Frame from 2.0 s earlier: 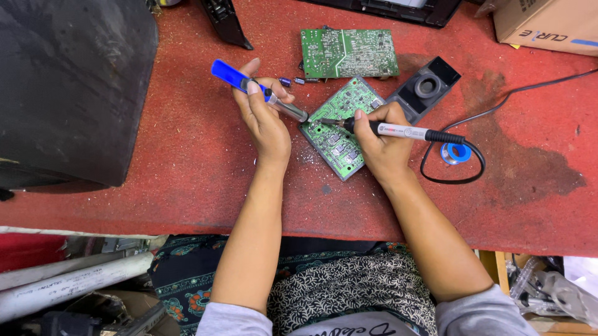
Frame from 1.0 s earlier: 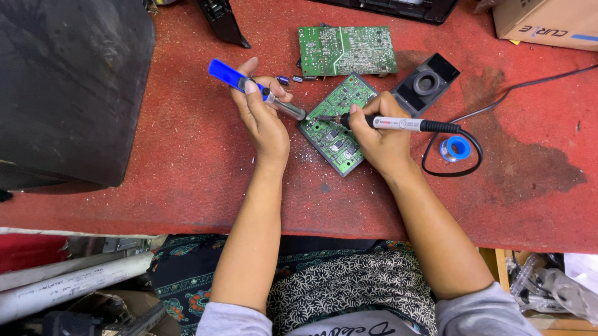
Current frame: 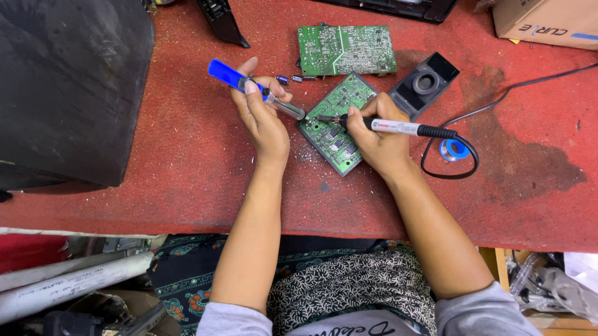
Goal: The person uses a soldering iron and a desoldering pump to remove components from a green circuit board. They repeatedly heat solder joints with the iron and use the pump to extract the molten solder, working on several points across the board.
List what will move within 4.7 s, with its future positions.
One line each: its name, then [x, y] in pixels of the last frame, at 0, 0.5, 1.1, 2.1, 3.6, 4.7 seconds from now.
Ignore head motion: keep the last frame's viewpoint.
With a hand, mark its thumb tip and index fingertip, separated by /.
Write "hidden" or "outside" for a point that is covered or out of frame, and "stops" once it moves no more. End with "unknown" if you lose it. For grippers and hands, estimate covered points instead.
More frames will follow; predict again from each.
white and black soldering iron: [385, 125] [383, 129] [392, 128] [389, 125] [391, 129] [418, 122]
left hand: [248, 87]/[253, 65] [247, 86]/[252, 65] [246, 86]/[252, 64] [247, 86]/[252, 65] [243, 90]/[249, 67] [235, 85]/[245, 61]
right hand: [352, 108]/[365, 123] [349, 112]/[361, 126] [359, 110]/[370, 126] [354, 108]/[367, 123] [358, 110]/[370, 128] [388, 100]/[393, 111]

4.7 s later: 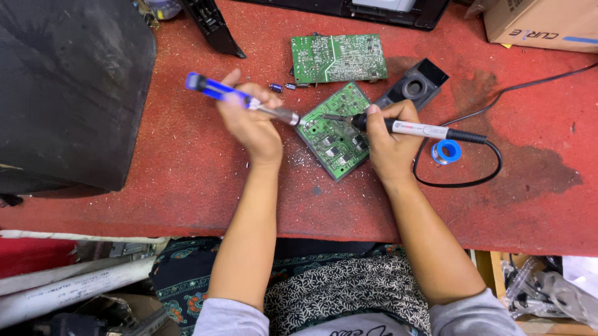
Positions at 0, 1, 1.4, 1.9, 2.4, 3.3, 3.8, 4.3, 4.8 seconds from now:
blue and silver desoldering pump: [245, 100] [246, 99] [249, 99] [249, 100] [249, 100] [249, 100] [260, 97] [264, 92] [223, 114]
white and black soldering iron: [406, 128] [397, 131] [382, 131] [382, 129] [381, 130] [377, 131] [393, 129] [399, 128] [412, 126]
left hand: [226, 94]/[237, 72] [217, 90]/[221, 71] [226, 91]/[226, 72] [226, 92]/[224, 72] [226, 91]/[225, 76] [227, 91]/[225, 75] [246, 94]/[244, 72] [258, 88]/[249, 63] [167, 98]/[216, 110]
right hand: [376, 106]/[382, 117] [365, 110]/[372, 120] [348, 114]/[358, 119] [347, 114]/[358, 121] [346, 114]/[357, 122] [344, 115]/[354, 125] [362, 107]/[371, 124] [367, 106]/[375, 123] [386, 100]/[391, 113]

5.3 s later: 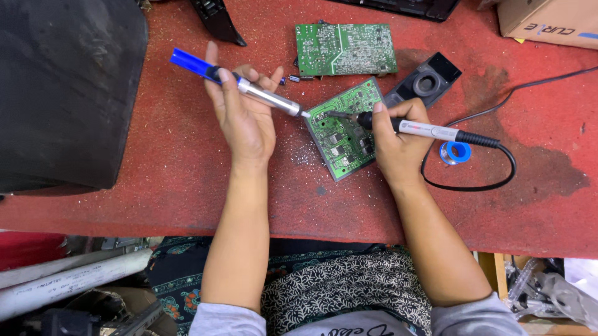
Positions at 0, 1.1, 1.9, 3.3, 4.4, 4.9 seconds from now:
blue and silver desoldering pump: [238, 83] [254, 86] [256, 86] [255, 83] [278, 70] [237, 102]
white and black soldering iron: [413, 128] [393, 130] [393, 130] [395, 127] [420, 123] [418, 122]
left hand: [224, 74]/[212, 49] [255, 75]/[250, 59] [265, 76]/[254, 60] [261, 74]/[250, 57] [296, 71]/[282, 44] [177, 89]/[239, 103]
right hand: [382, 104]/[388, 123] [358, 110]/[371, 124] [358, 110]/[371, 123] [360, 108]/[369, 122] [388, 97]/[396, 110] [385, 95]/[393, 107]

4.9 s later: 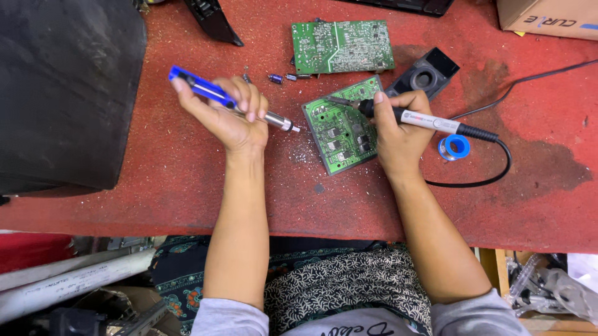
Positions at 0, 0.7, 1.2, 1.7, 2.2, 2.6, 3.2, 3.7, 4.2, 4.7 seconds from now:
blue and silver desoldering pump: [232, 101] [239, 83] [256, 80] [257, 80] [257, 80] [259, 81] [259, 80] [263, 75] [267, 73] [278, 72]
white and black soldering iron: [414, 118] [417, 120] [406, 125] [394, 130] [394, 129] [395, 130] [388, 139] [388, 137] [394, 132] [429, 128]
left hand: [172, 89]/[234, 102] [209, 77]/[229, 52] [241, 74]/[253, 54] [244, 75]/[256, 55] [245, 75]/[257, 56] [245, 75]/[259, 57] [247, 74]/[260, 55] [248, 70]/[260, 48] [254, 69]/[265, 46] [298, 71]/[275, 41]
right hand: [380, 91]/[389, 103] [385, 95]/[391, 113] [372, 101]/[382, 115] [357, 108]/[369, 121] [357, 108]/[370, 121] [358, 107]/[371, 124] [354, 113]/[366, 126] [356, 112]/[369, 127] [359, 109]/[372, 123] [399, 96]/[405, 111]

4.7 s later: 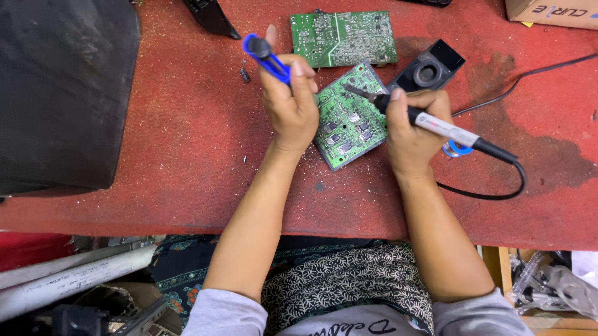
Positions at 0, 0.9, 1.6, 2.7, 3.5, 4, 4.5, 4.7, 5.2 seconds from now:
blue and silver desoldering pump: [276, 67] [234, 83] [258, 76] [259, 75] [259, 76] [259, 77] [259, 76] [259, 76] [253, 76]
white and black soldering iron: [432, 124] [414, 128] [392, 129] stops
left hand: [296, 66]/[272, 34] [201, 68]/[204, 37] [243, 69]/[249, 44] [246, 68]/[253, 43] [246, 70]/[254, 45] [244, 71]/[252, 46] [244, 71]/[252, 46] [244, 71]/[252, 46] [237, 72]/[244, 45]
right hand: [401, 91]/[407, 107] [381, 99]/[389, 114] [357, 106]/[369, 120] stops

